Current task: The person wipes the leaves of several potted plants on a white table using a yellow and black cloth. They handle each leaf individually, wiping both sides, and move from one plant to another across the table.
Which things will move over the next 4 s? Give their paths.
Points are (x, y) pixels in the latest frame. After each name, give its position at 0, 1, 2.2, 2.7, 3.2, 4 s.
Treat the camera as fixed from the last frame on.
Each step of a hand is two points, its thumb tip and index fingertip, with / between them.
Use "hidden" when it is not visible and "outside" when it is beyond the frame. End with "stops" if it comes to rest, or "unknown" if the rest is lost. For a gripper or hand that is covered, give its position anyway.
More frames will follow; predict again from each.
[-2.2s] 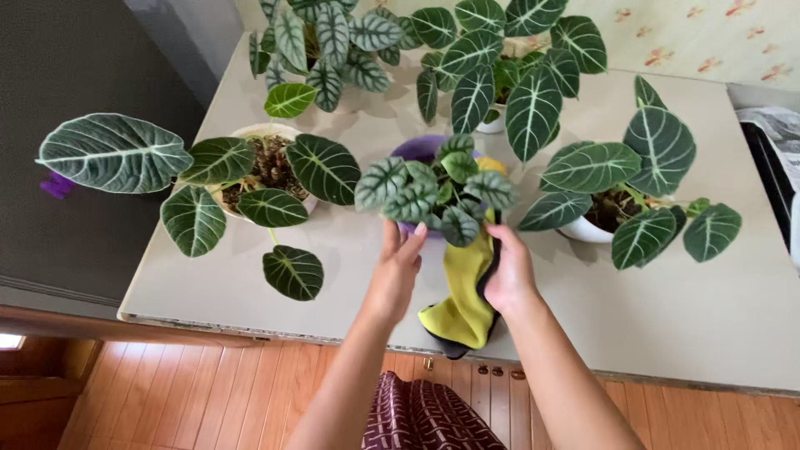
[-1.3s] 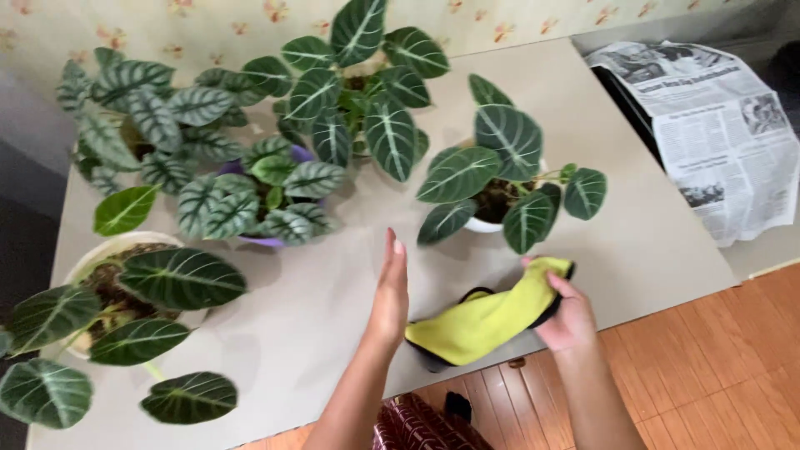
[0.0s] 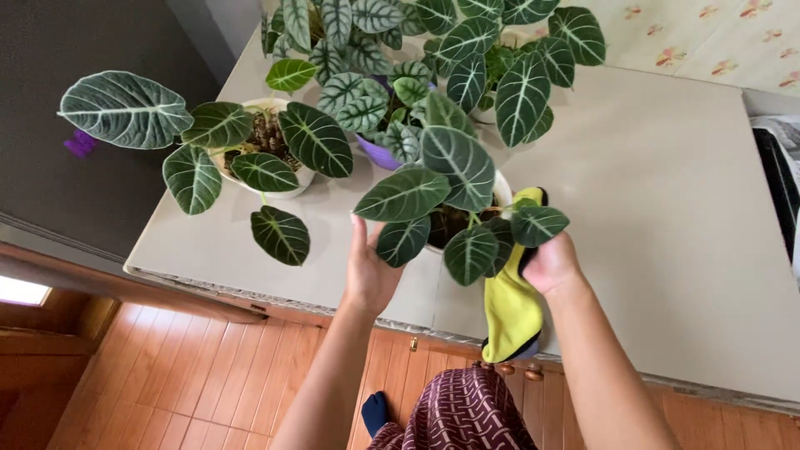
yellow and black cloth: (512, 300) (405, 308) (388, 264) (397, 257) (473, 332) (555, 320)
left hand: (354, 215)/(404, 201) (391, 251)/(402, 234) (339, 243)/(401, 232) (344, 240)/(408, 224) (382, 286)/(395, 268) (472, 282)/(445, 268)
right hand: (537, 195)/(527, 189) (417, 294)/(434, 267) (401, 273)/(397, 248) (411, 258)/(404, 239) (527, 285)/(527, 268) (584, 284)/(599, 274)

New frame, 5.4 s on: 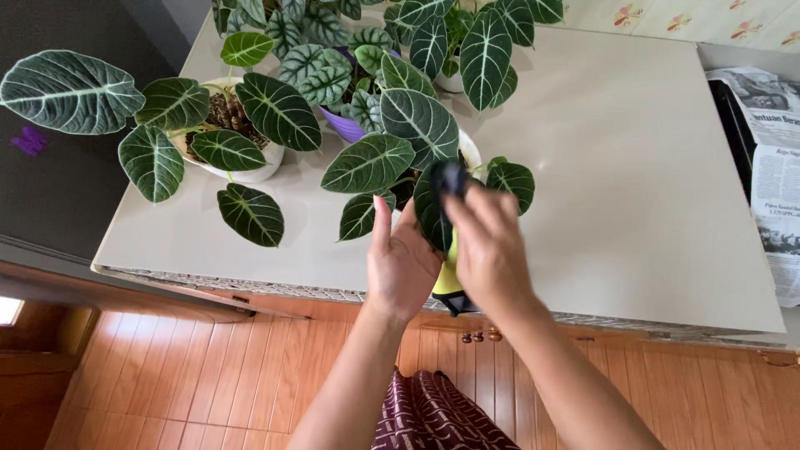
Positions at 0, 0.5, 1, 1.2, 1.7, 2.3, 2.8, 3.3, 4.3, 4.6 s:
yellow and black cloth: (450, 238) (437, 264) (425, 250) (452, 263) (384, 229) (334, 166) (350, 159) (345, 169) (556, 229) (569, 234)
left hand: (372, 194)/(440, 173) (377, 209)/(434, 195) (385, 204)/(425, 181) (428, 228)/(408, 190) (365, 171)/(347, 155) (292, 146)/(363, 139) (281, 139)/(367, 132) (282, 144)/(360, 133) (305, 191)/(329, 166) (392, 248)/(400, 247)
right hand: (459, 221)/(445, 199) (461, 272)/(432, 255) (445, 267)/(418, 247) (474, 241)/(459, 221) (390, 194)/(397, 140) (343, 208)/(330, 172) (358, 204)/(346, 162) (357, 214)/(340, 173) (625, 173)/(601, 172) (616, 184)/(599, 191)

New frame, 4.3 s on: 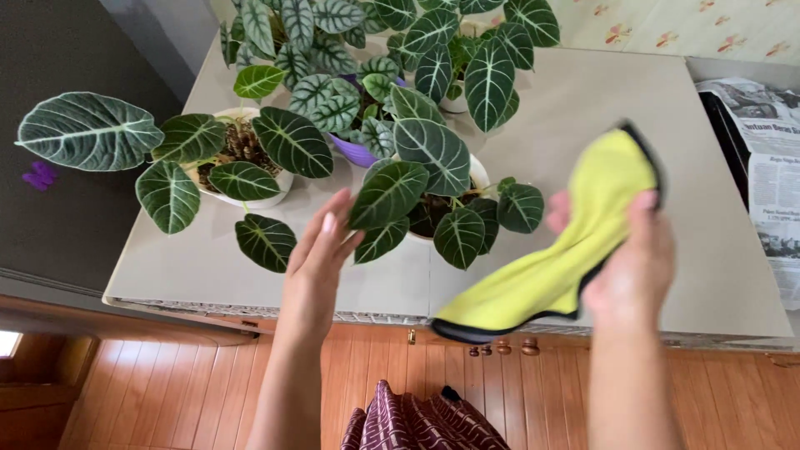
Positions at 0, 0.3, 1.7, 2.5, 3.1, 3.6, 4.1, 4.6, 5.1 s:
yellow and black cloth: (572, 247) (581, 249) (561, 240) (501, 244) (495, 276) (494, 272) (446, 296) (465, 224) (441, 260)
left hand: (330, 222)/(349, 194) (410, 271)/(417, 269) (488, 247)/(472, 250) (426, 227)/(484, 210) (431, 227)/(489, 217) (441, 232)/(488, 212) (429, 265)/(424, 252) (433, 229)/(433, 234) (384, 231)/(434, 215)
right hand: (639, 193)/(613, 191) (625, 200)/(607, 206) (565, 251)/(551, 225) (520, 261)/(505, 239) (516, 293)/(495, 270) (509, 291)/(488, 264) (458, 298)/(437, 284) (479, 222)/(461, 198) (456, 286)/(446, 273)

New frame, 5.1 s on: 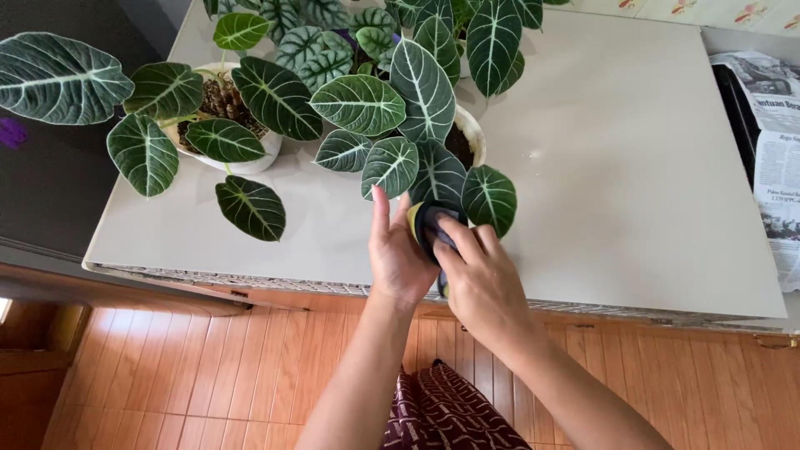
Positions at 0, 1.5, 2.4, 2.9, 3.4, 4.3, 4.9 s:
yellow and black cloth: (434, 230) (437, 219) (467, 255) (537, 218) (539, 194) (476, 136) (467, 131)
small dark-leaved plant in white pot: (421, 138) (421, 138) (439, 148) (458, 147) stops
left hand: (373, 198)/(428, 183) (383, 204)/(436, 176) (376, 189)/(391, 179) (477, 259)/(477, 251) (452, 104)/(448, 111) (428, 77)/(472, 97) (433, 78)/(466, 99)
right hand: (448, 258)/(438, 244) (458, 253)/(433, 227) (497, 210)/(493, 195) (567, 187)/(567, 160) (568, 164)/(565, 141) (486, 145)/(480, 110) (472, 133)/(467, 108)

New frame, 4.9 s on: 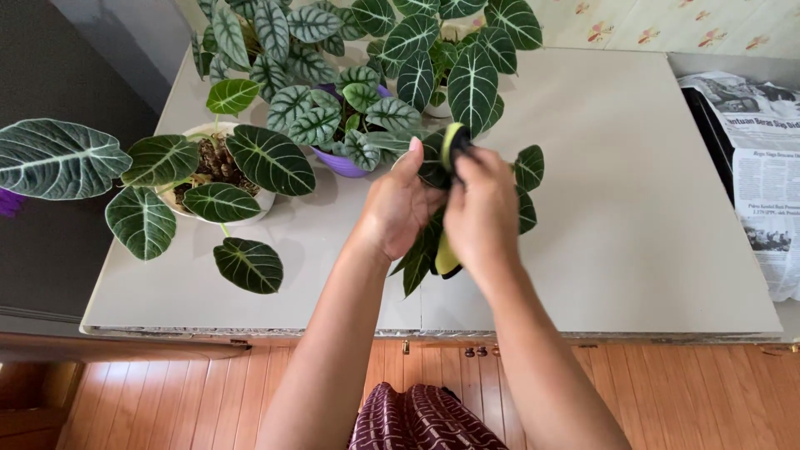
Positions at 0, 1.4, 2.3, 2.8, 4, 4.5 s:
yellow and black cloth: (454, 181) (422, 229) (385, 231) (384, 226) stops
left hand: (418, 137)/(450, 149) (385, 215)/(386, 203) (321, 188)/(391, 189) (317, 187)/(390, 189) (314, 185)/(393, 187) (311, 181)/(395, 183)
right hand: (459, 183)/(452, 161) (436, 241)/(418, 212) (396, 240)/(377, 218) (396, 242)/(383, 214) (396, 245)/(380, 212) (400, 252)/(386, 229)

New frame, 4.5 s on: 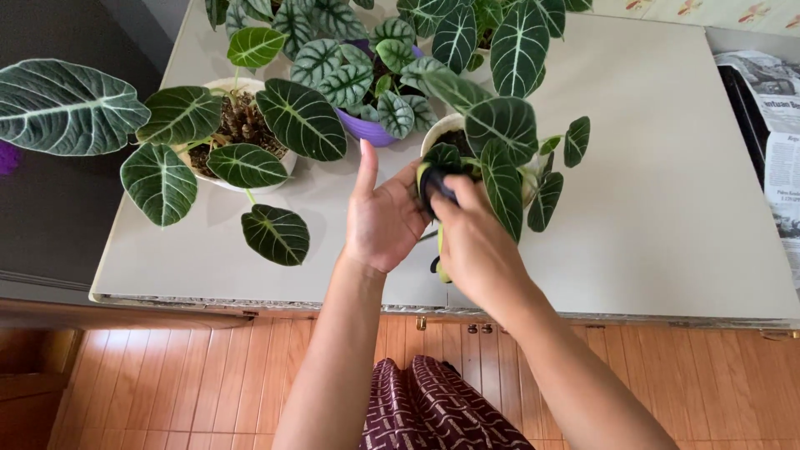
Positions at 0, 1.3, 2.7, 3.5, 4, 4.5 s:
yellow and black cloth: (436, 198) (511, 279) (493, 245) (531, 267) (509, 254) (533, 279)
small dark-leaved plant in white pot: (482, 156) (482, 156) (482, 156) (482, 156) (490, 171) (484, 180)
left hand: (360, 145)/(445, 152) (470, 257)/(468, 234) (439, 246)/(480, 216) (420, 242)/(426, 224) (405, 215)/(427, 195) (355, 258)/(400, 259)
right hand: (446, 227)/(430, 202) (526, 260)/(502, 236) (508, 253)/(482, 223) (554, 233)/(552, 219) (531, 211)/(531, 195) (573, 249)/(571, 229)

